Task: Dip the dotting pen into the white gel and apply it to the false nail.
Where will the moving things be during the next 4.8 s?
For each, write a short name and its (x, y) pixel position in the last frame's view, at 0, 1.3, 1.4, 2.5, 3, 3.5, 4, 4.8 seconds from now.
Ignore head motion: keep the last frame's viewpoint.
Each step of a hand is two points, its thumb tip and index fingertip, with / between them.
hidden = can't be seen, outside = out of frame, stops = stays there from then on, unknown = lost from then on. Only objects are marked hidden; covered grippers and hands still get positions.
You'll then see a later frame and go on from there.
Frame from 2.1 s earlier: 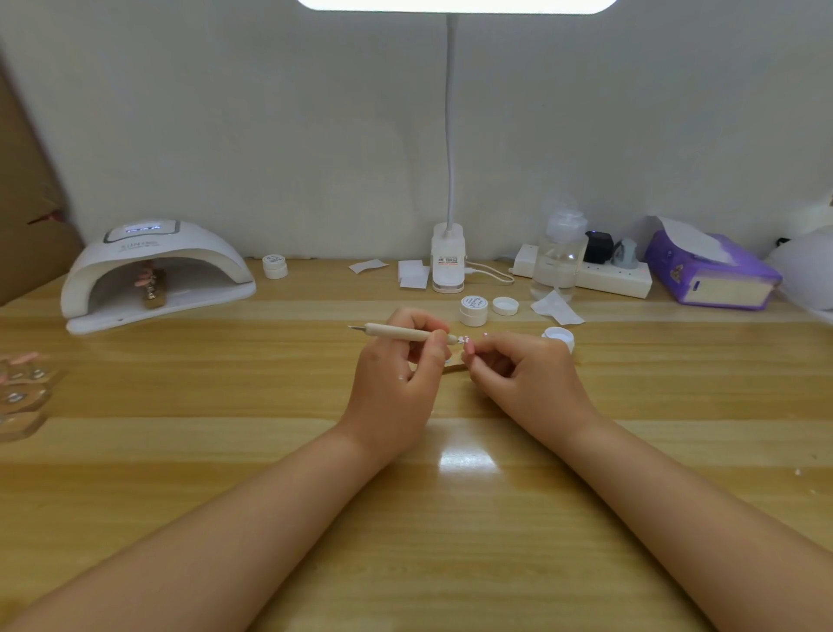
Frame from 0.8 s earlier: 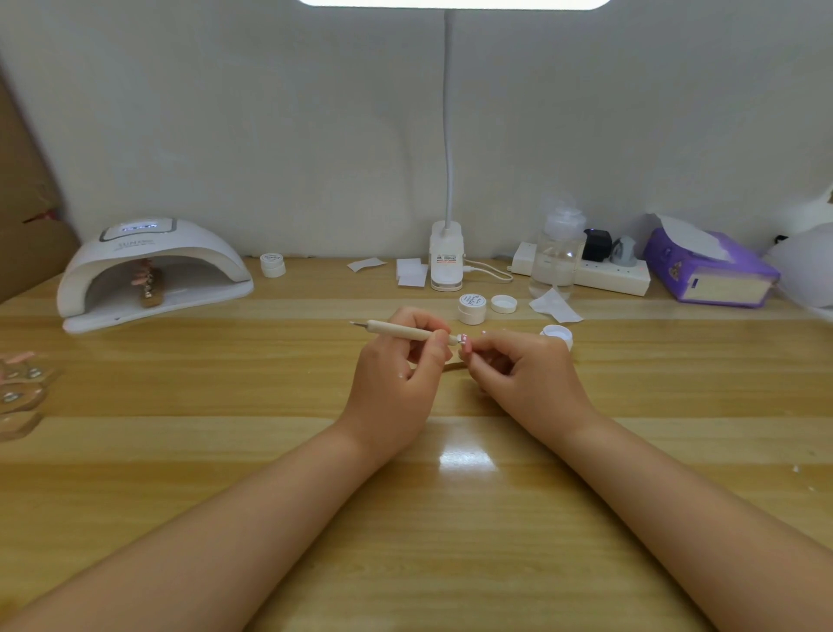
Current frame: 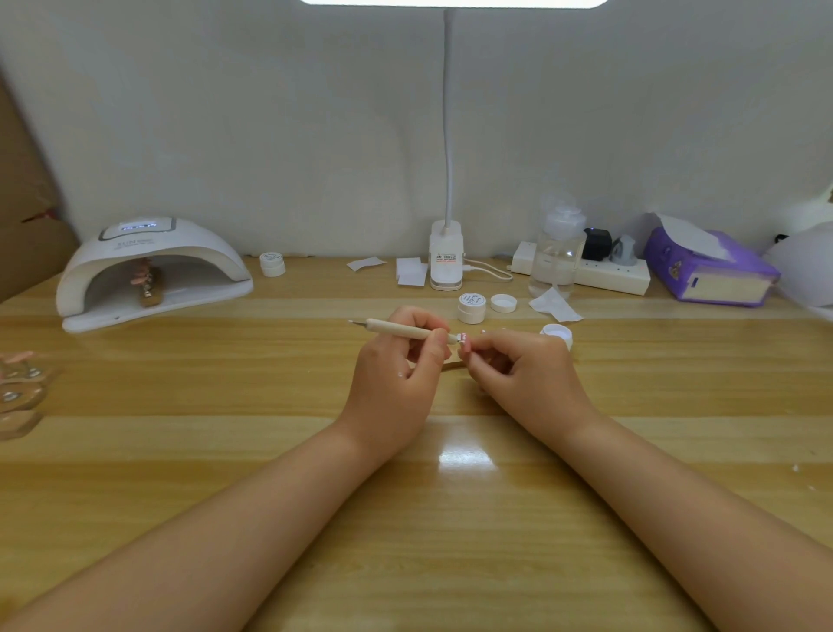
white dotting pen: (402, 330) (404, 331) (404, 331) (394, 330) (375, 321) (385, 326) stops
pink false nail on metal peg: (465, 344) (466, 344) (466, 344) (468, 343) (449, 338) (445, 347) stops
left hand: (443, 329)/(449, 333) (444, 331)/(452, 338) (445, 333)/(453, 338) (434, 321)/(446, 327) (412, 309)/(421, 309) (422, 313)/(432, 312) (419, 313)/(429, 313) (424, 316)/(434, 318)
right hand: (466, 349)/(459, 352) (467, 349)/(459, 348) (467, 350)/(459, 347) (467, 347)/(461, 348) (445, 341)/(442, 344) (450, 341)/(446, 351) (496, 331)/(508, 348) (539, 331)/(573, 299)

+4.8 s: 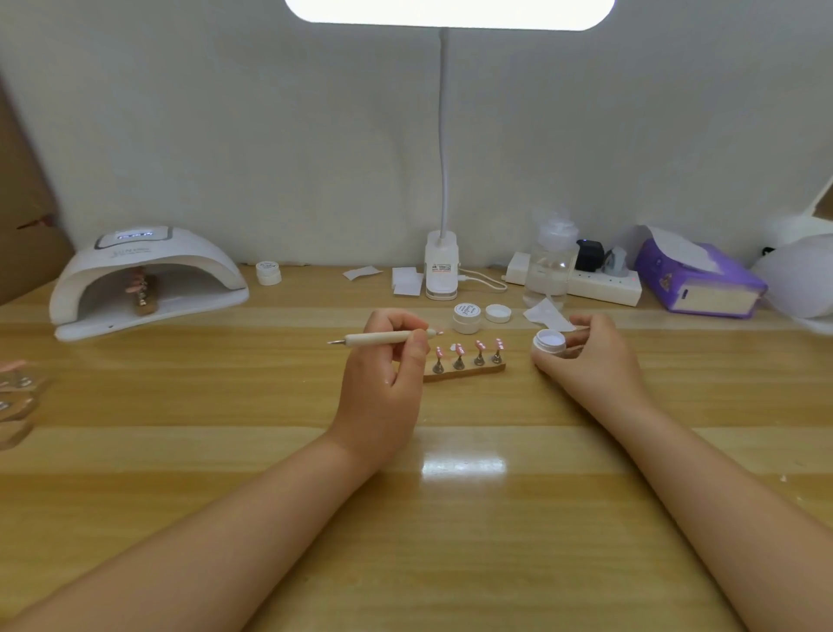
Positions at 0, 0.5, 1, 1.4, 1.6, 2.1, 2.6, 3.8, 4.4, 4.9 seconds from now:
white dotting pen: (383, 337) (395, 339) (411, 340) (406, 339) (394, 338) (395, 347) (383, 339) (379, 334) (387, 339) (393, 343)
open jar of white gel: (549, 345) (473, 362) (469, 366) (468, 365) (470, 364) (486, 345) (546, 348) stops
pink false nail on metal peg: (439, 358) (439, 358) (439, 358) (439, 358) (439, 358) (439, 358) (439, 358) (435, 359) (459, 359) (457, 359)
left hand: (420, 327)/(430, 330) (435, 338)/(443, 344) (449, 346)/(451, 356) (444, 342)/(449, 351) (436, 335)/(443, 341) (434, 337)/(443, 335) (422, 327)/(429, 327) (415, 322)/(421, 322) (428, 337)/(434, 346) (433, 342)/(442, 347)
right hand: (533, 342)/(567, 311) (464, 384)/(476, 318) (462, 387)/(470, 323) (462, 387)/(470, 323) (462, 384)/(474, 319) (471, 365)/(498, 308) (536, 345)/(568, 317) (437, 357)/(433, 360) (459, 375)/(453, 373) (454, 363)/(451, 365)

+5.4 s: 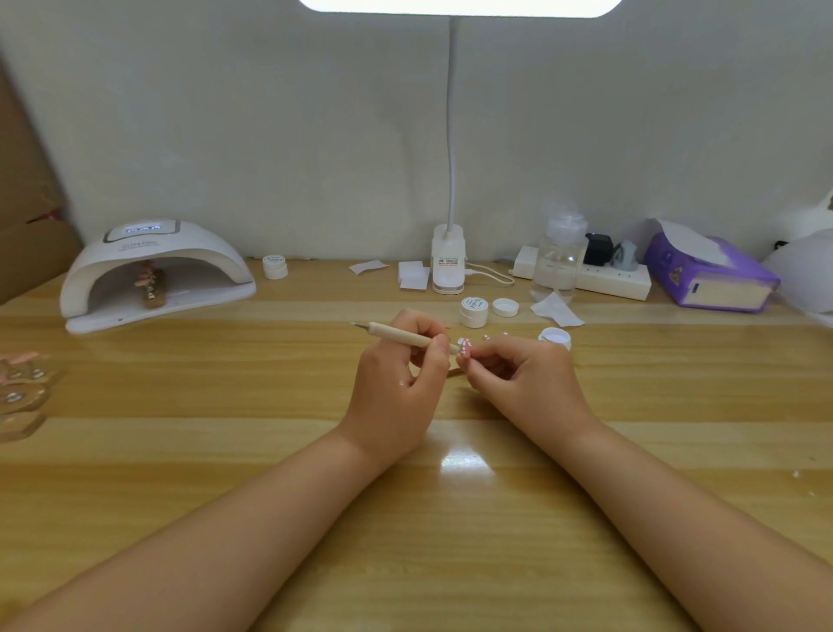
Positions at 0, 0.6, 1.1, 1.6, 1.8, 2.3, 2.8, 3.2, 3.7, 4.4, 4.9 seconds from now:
white dotting pen: (404, 336) (405, 336) (404, 336) (397, 335) (394, 336) (402, 334) (401, 335) (398, 334) (400, 334) (393, 332) (379, 326)
pink false nail on metal peg: (466, 352) (466, 352) (466, 352) (467, 352) (467, 351) (467, 351) (466, 352) (466, 351) (466, 351) (468, 351) (445, 354)
left hand: (442, 335)/(451, 343) (442, 335)/(451, 343) (441, 335)/(450, 341) (441, 328)/(447, 336) (440, 327)/(447, 333) (441, 332)/(451, 338) (441, 332)/(451, 338) (439, 328)/(446, 333) (441, 329)/(448, 335) (433, 323)/(443, 328) (415, 314)/(422, 314)
right hand: (462, 358)/(457, 357) (462, 358)/(458, 361) (462, 357)/(459, 359) (462, 356)/(460, 358) (463, 355)/(460, 359) (461, 357)/(458, 359) (461, 356)/(458, 358) (463, 357)/(458, 359) (462, 358)/(457, 357) (463, 359)/(458, 358) (436, 355)/(435, 364)

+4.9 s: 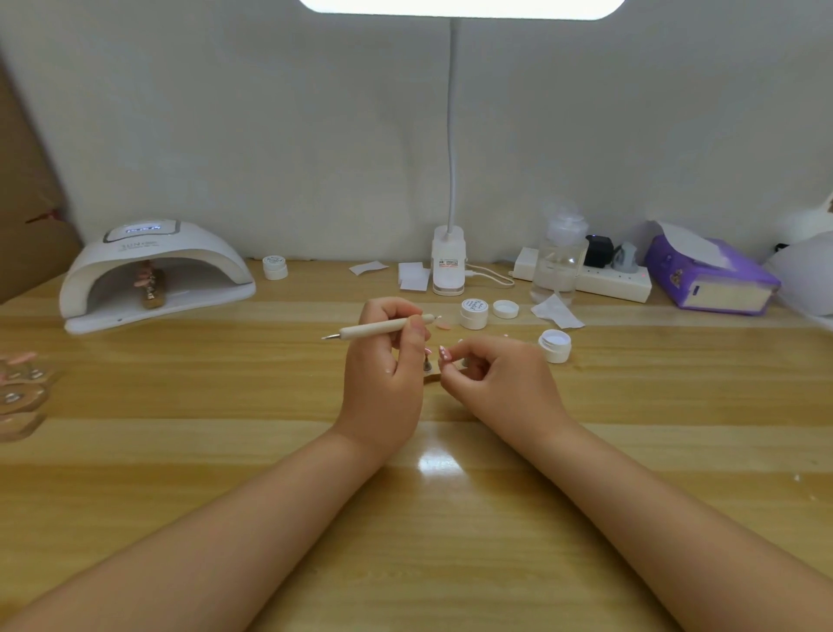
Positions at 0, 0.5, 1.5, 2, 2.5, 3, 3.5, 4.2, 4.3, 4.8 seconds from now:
white dotting pen: (379, 327) (383, 329) (377, 326) (377, 326) (400, 327) (419, 334) (423, 335) (400, 339) (396, 340) (390, 338)
open jar of white gel: (554, 345) (554, 345) (554, 345) (553, 335) (483, 368) (479, 372) (478, 372) (481, 362) (488, 350) (561, 340)
left hand: (415, 316)/(422, 315) (420, 314)/(424, 315) (418, 316)/(424, 316) (419, 315)/(426, 318) (440, 332)/(444, 345) (458, 341)/(460, 353) (463, 344)/(464, 358) (445, 332)/(454, 331) (439, 328)/(449, 325) (437, 323)/(442, 318)
right hand: (436, 356)/(435, 366) (448, 354)/(438, 358) (546, 346)/(584, 317) (536, 340)/(559, 332) (475, 387)/(501, 360) (474, 391)/(496, 363) (474, 390)/(495, 363) (470, 377)/(502, 360) (473, 362)/(506, 351) (549, 339)/(572, 337)

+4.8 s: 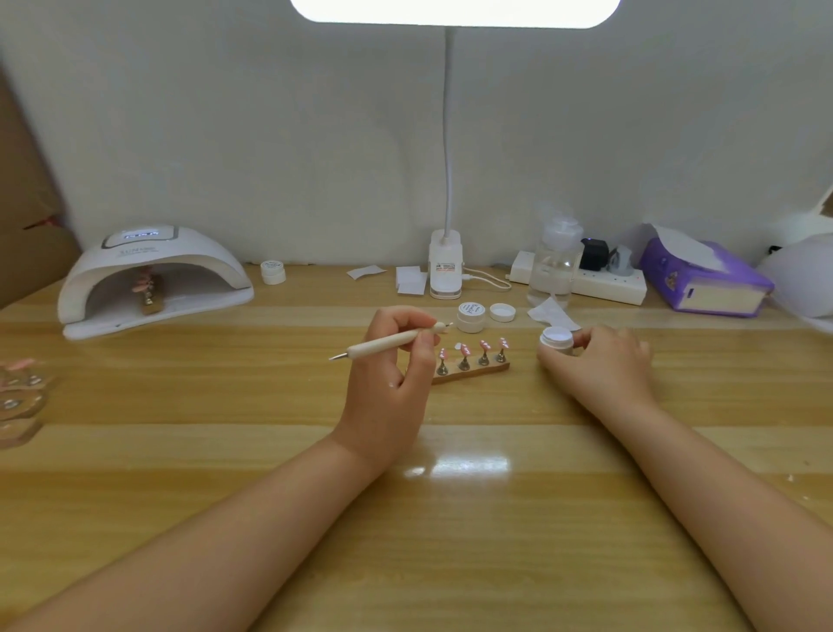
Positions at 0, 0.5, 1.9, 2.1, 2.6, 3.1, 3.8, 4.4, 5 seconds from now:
white dotting pen: (387, 343) (375, 335) (375, 331) (377, 332) (378, 333) (372, 330) (398, 338) (414, 340) (415, 341)
pink false nail on metal peg: (424, 363) (424, 363) (422, 360) (424, 360) (425, 364) (450, 344) (475, 360) stops
left hand: (434, 327)/(438, 323) (414, 321)/(420, 316) (413, 318)/(417, 313) (413, 320)/(417, 315) (414, 322)/(421, 316) (406, 317)/(412, 313) (437, 333)/(445, 337) (450, 342)/(458, 348) (453, 343)/(459, 350)
right hand: (546, 342)/(568, 340) (520, 312)/(529, 310) (423, 359)/(437, 386) (418, 361)/(433, 392) (422, 361)/(433, 387) (447, 343)/(446, 354) (470, 363)/(469, 368) stops

